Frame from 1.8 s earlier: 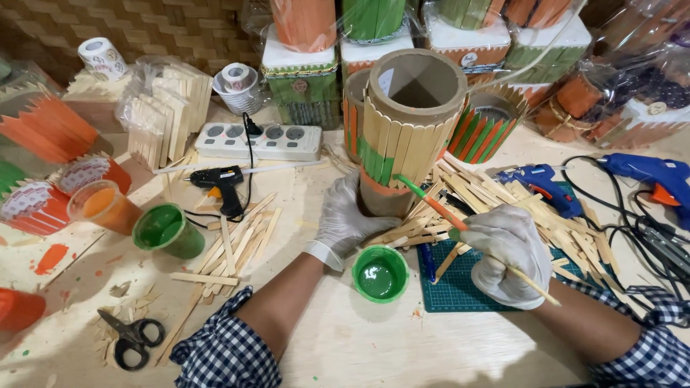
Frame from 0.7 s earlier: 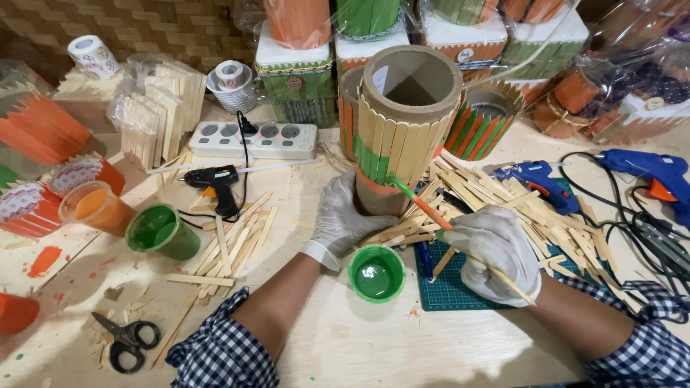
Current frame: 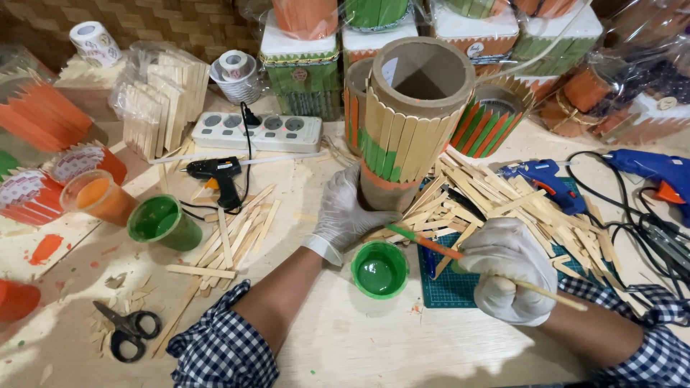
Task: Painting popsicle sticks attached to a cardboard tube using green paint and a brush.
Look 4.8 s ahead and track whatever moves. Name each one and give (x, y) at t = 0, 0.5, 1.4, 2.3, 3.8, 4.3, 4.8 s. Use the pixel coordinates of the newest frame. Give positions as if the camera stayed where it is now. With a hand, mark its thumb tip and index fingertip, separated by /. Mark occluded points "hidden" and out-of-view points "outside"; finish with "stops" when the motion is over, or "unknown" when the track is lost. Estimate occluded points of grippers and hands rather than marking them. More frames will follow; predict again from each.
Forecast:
orange-handled paintbrush: (464, 258) (421, 258) (471, 215) (474, 218) (464, 229) (465, 237) (469, 236)
left hand: (410, 218)/(380, 165) (403, 213)/(382, 165) (395, 217)/(373, 164) (400, 215)/(381, 163) (410, 219)/(378, 161) stops
right hand: (501, 292)/(467, 267) (440, 261)/(430, 252) (514, 195)/(483, 203) (504, 239)/(485, 225) (481, 265)/(455, 239) (483, 266)/(456, 244) (491, 270)/(461, 247)

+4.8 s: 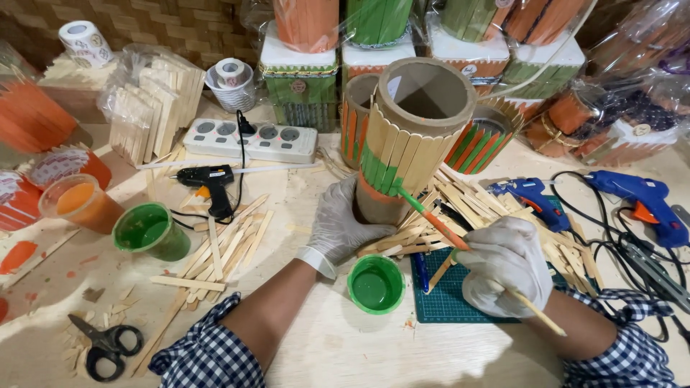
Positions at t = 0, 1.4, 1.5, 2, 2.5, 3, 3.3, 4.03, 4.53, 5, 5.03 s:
orange-handled paintbrush: (466, 249) (478, 247) (480, 255) (468, 254) (466, 258) (458, 245) (474, 256) (474, 261) (442, 266) stops
right hand: (488, 282)/(458, 259) (495, 288)/(466, 257) (502, 293)/(470, 265) (498, 292)/(462, 265) (482, 284)/(458, 271) (476, 286)/(451, 254) (499, 294)/(466, 269) (484, 282)/(472, 271) (444, 268)/(437, 267) (447, 271)/(441, 269) (447, 274)/(440, 269)

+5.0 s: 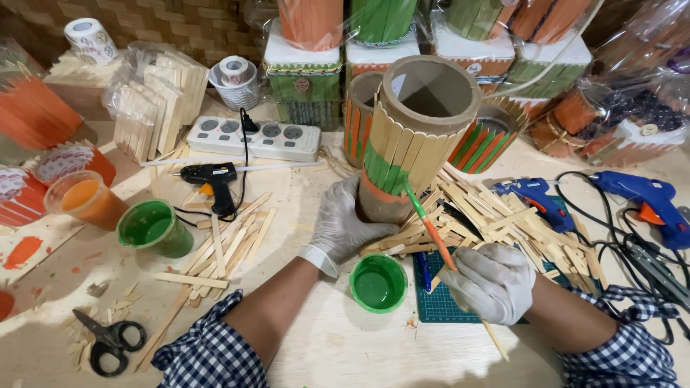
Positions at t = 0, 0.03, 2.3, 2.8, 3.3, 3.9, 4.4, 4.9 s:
cardboard tube covered with popsicle sticks: (411, 142) (411, 142) (405, 142) (398, 139) (392, 140) (390, 140) (401, 140) (405, 140)
orange-handled paintbrush: (451, 265) (451, 266) (533, 289) (505, 231) (505, 219) (513, 243) (420, 266) (415, 266)
left hand: (403, 227)/(383, 180) (402, 227)/(383, 180) (401, 224)/(361, 164) (403, 226)/(346, 169) (401, 225)/(348, 168) (405, 221)/(354, 167) (406, 224)/(377, 180) (400, 229)/(383, 175)
right hand: (452, 270)/(445, 268) (451, 273)/(444, 268) (592, 359)/(553, 311) (556, 263)/(541, 247) (556, 251)/(526, 230) (565, 267)/(543, 254) (433, 264)/(415, 274) (420, 262)/(413, 275)

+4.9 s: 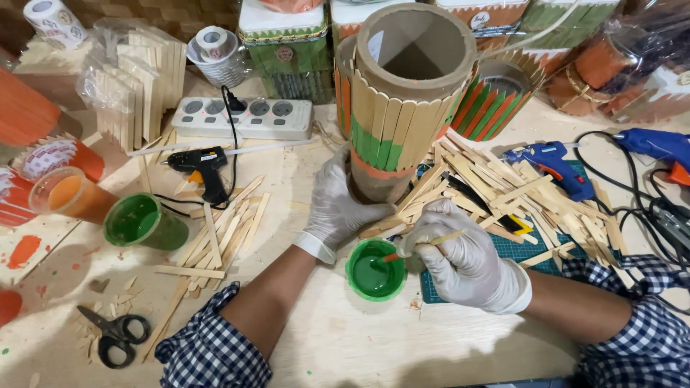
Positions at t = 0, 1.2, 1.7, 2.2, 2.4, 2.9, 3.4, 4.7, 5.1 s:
orange-handled paintbrush: (412, 251) (521, 215) (500, 205) (487, 209) (498, 214) (485, 211) (471, 214) (477, 220) (475, 223)
right hand: (417, 249)/(411, 260) (584, 242)/(543, 227) (552, 238)/(511, 219) (534, 256)/(490, 225) (553, 264)/(502, 228) (531, 258)/(488, 226) (504, 257)/(467, 226) (508, 271)/(471, 233) (504, 275)/(466, 236)

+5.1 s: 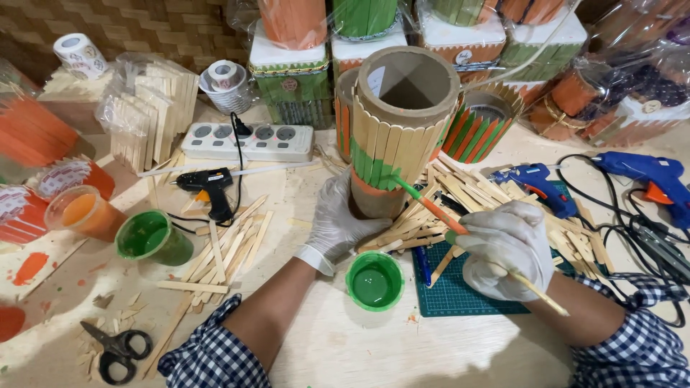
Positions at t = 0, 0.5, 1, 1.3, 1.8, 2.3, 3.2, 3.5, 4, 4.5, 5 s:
cardboard tube covered with popsicle sticks: (396, 134) (397, 133) (396, 133) (395, 133) (395, 133) (404, 132) (389, 139) (387, 138) (384, 139) stops
orange-handled paintbrush: (464, 232) (471, 244) (470, 239) (478, 246) (479, 247) (475, 245) (592, 294) (527, 233) (517, 199) (510, 195) (513, 200)
left hand: (398, 223)/(375, 170) (399, 223)/(377, 170) (396, 223)/(375, 170) (398, 224)/(374, 170) (398, 222)/(371, 166) (390, 223)/(356, 162) (397, 231)/(343, 180) (403, 228)/(340, 186) (403, 225)/(339, 183) stops
right hand: (491, 278)/(456, 245) (497, 286)/(463, 255) (499, 288)/(461, 255) (499, 288)/(466, 253) (506, 284)/(474, 251) (500, 266)/(481, 253) (597, 323)/(549, 272) (596, 264)/(540, 248) (573, 215)/(533, 205) (562, 211)/(523, 204) (566, 217)/(526, 209)

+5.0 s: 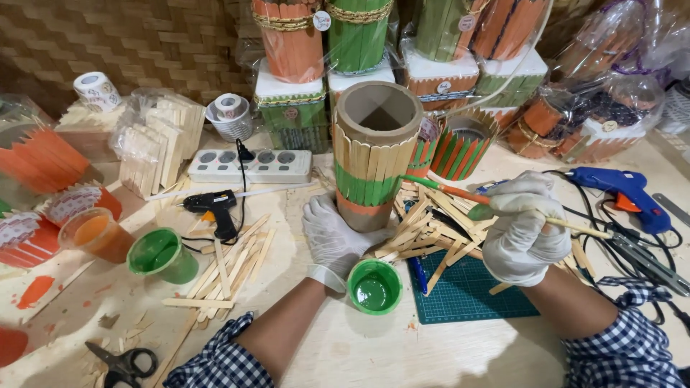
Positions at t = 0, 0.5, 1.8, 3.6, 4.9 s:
orange-handled paintbrush: (489, 200) (492, 201) (487, 206) (444, 241) (433, 242)
left hand: (396, 235)/(339, 196) (374, 233)/(341, 201) (370, 231)/(341, 198) (396, 230)/(357, 185) (391, 232)/(368, 194)
right hand: (534, 211)/(501, 208) (538, 212)/(499, 202) (530, 218)/(494, 211) (473, 235)/(459, 232) (448, 224)/(429, 239)

